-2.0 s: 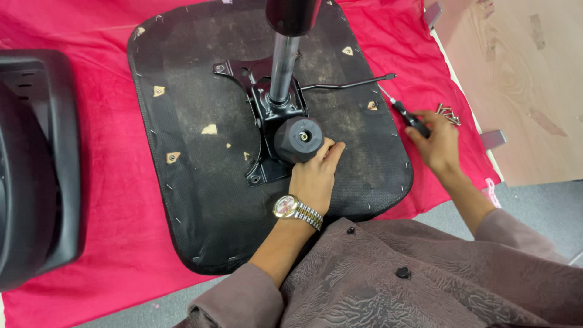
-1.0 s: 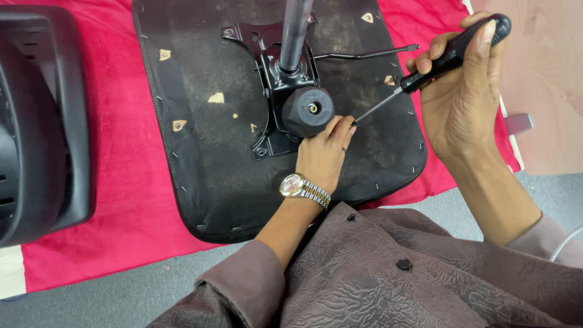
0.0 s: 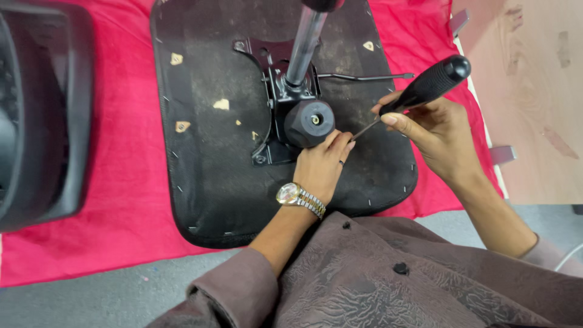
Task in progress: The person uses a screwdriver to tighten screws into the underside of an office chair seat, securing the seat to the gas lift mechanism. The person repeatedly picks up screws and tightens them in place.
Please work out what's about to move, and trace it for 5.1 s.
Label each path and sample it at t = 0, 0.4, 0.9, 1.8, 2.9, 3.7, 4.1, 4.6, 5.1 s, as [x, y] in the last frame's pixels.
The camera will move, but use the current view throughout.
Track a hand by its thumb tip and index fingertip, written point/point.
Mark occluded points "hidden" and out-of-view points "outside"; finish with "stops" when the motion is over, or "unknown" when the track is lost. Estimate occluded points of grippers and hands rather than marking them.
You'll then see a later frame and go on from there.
black-handled screwdriver: [414, 96] [413, 92] [411, 101] [420, 105] [411, 98] [414, 95] [411, 94] [392, 109] [398, 103]
right hand: [387, 119]/[384, 104] [374, 116]/[380, 109] [392, 127]/[377, 116] [398, 129]/[382, 116] [385, 129]/[376, 113] [382, 125]/[375, 98] [385, 122]/[378, 106] [359, 131]/[367, 121] [370, 130]/[365, 114]

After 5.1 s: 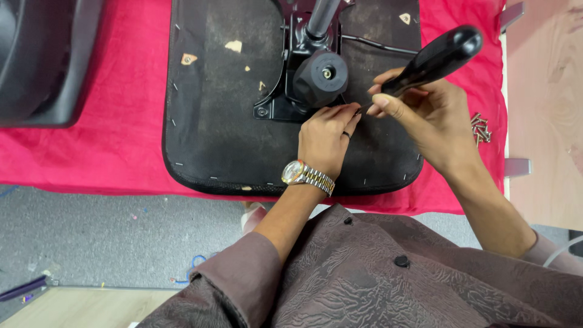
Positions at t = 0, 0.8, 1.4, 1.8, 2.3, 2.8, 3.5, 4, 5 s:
black-handled screwdriver: [416, 73] [437, 52] [421, 58] [438, 65] [424, 75] [422, 74] [415, 84] [449, 66] [493, 134]
left hand: [358, 115]/[354, 105] [353, 114]/[353, 100] [356, 118]/[362, 98] [360, 118]/[361, 100] [361, 119]/[360, 104] [362, 119]/[361, 109] [364, 118]/[359, 109] [364, 121]/[365, 110] [395, 115]/[394, 93]
right hand: [381, 99]/[379, 81] [400, 68]/[395, 60] [384, 76]/[391, 71] [407, 89]/[402, 56] [390, 95]/[400, 85] [381, 87]/[392, 83] [375, 101]/[382, 88] [417, 82]/[401, 71] [473, 141]/[470, 144]

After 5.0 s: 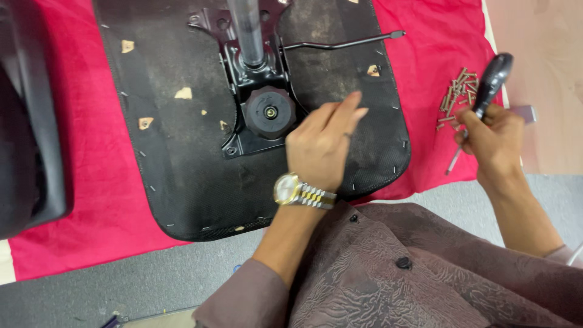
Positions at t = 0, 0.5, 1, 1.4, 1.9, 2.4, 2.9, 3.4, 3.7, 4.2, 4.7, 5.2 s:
black-handled screwdriver: [483, 102] [473, 110] [487, 101] [469, 90] [475, 91] [418, 108] [419, 72] [404, 74] [404, 71] [406, 61] [404, 60] [385, 66]
silver screw: hidden hidden hidden hidden [457, 83] [403, 91] [335, 111] [322, 113] [323, 116] [329, 120] stops
left hand: [360, 118]/[353, 97] [432, 93]/[439, 64] [404, 110]/[408, 103] [406, 114]/[409, 107] [415, 108]/[416, 92] [399, 103]/[401, 83] [335, 114]/[334, 104] [321, 115]/[317, 109] [324, 119]/[319, 113] [330, 122]/[325, 117] [330, 124]/[324, 119] [333, 125]/[324, 113]
right hand: [463, 113]/[460, 117] [462, 129]/[463, 124] [471, 108]/[470, 110] [451, 105]/[463, 109] [464, 75]/[467, 86] [409, 87]/[410, 96] [412, 68]/[392, 84] [393, 70]/[377, 81] [388, 71]/[379, 80] [379, 70]/[370, 73] [381, 66]/[372, 73] [348, 90]/[351, 84]

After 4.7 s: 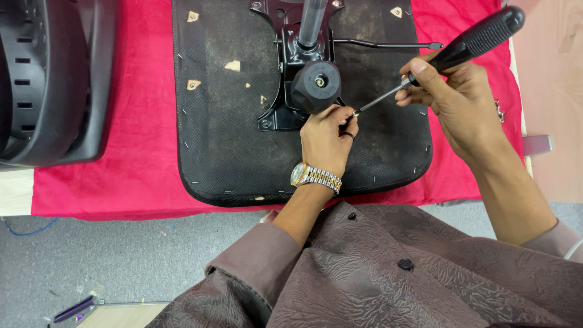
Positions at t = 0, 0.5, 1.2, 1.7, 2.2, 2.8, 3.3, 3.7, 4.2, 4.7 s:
black-handled screwdriver: [440, 61] [423, 62] [422, 65] [408, 64] [414, 66] [423, 68] [417, 62] [424, 53] [477, 55] [508, 97]
silver screw: [355, 114] [354, 115] [358, 111] [360, 116] [357, 115] [361, 114] [357, 117] [360, 114] [371, 111] [409, 113]
left hand: [356, 118]/[350, 112] [360, 118]/[352, 106] [361, 115]/[355, 107] [363, 119]/[356, 111] [363, 115]/[355, 109] [362, 114]/[357, 108] [361, 117]/[360, 97] [363, 115]/[360, 99] [376, 113]/[374, 97] [421, 116]/[431, 107]
right hand: [418, 64]/[407, 71] [386, 80]/[387, 76] [394, 95]/[390, 75] [374, 90]/[390, 82] [374, 88]/[388, 74] [397, 99]/[385, 66] [372, 82]/[406, 83] [390, 80]/[399, 70] [455, 59]/[445, 59] [496, 92]/[490, 98]

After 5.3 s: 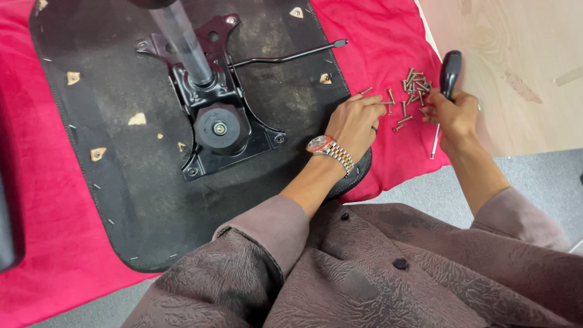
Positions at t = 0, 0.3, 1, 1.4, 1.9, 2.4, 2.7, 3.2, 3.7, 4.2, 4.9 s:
black-handled screwdriver: [446, 94] [432, 92] [436, 82] [382, 126] [350, 125] [363, 80] [359, 77] [346, 89] [355, 76] [339, 87] [322, 94]
silver screw: hidden hidden [417, 77] [355, 102] [319, 115] [294, 132] [284, 131] [280, 132] [282, 137] [280, 140] [277, 141]
left hand: [371, 121]/[377, 118] [374, 122]/[383, 119] [360, 113]/[370, 103] [353, 113]/[351, 93] [318, 125]/[314, 114] [296, 138]/[290, 133] [286, 134]/[280, 126] [279, 137]/[275, 129] [281, 141]/[278, 131] [281, 142]/[276, 138] [282, 140]/[277, 136]
right hand: [433, 95]/[430, 95] [420, 97]/[417, 93] [420, 74]/[422, 78] [364, 97]/[364, 106] [334, 112]/[333, 120] [337, 79]/[334, 97] [330, 79]/[326, 95] [326, 90]/[318, 102] [335, 73]/[328, 101] [305, 89]/[307, 105] [285, 107]/[293, 114]

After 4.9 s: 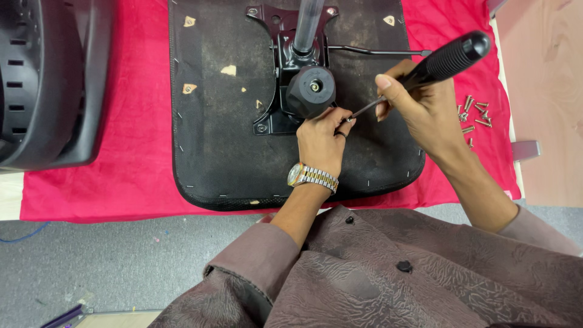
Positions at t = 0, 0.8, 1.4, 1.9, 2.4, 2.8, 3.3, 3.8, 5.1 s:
black-handled screwdriver: [419, 76] [412, 67] [407, 61] [406, 67] [392, 70] [384, 59] [386, 66] [400, 69] [398, 70]
silver screw: [348, 119] [353, 117] [349, 118] hidden hidden hidden [355, 104] [356, 108] [355, 113]
left hand: [354, 119]/[349, 115] [360, 119]/[355, 108] [344, 109]/[349, 95] [365, 112]/[363, 101] [357, 109]/[361, 97] [356, 107]/[361, 96] [350, 112]/[356, 97] [354, 112]/[354, 103] [354, 116]/[354, 105]
right hand: [381, 80]/[382, 91] [369, 86]/[373, 87] [376, 87]/[389, 76] [368, 93]/[383, 82] [375, 100]/[376, 77] [363, 93]/[384, 84] [373, 90]/[370, 69] [379, 98]/[362, 66] [369, 101]/[375, 84]

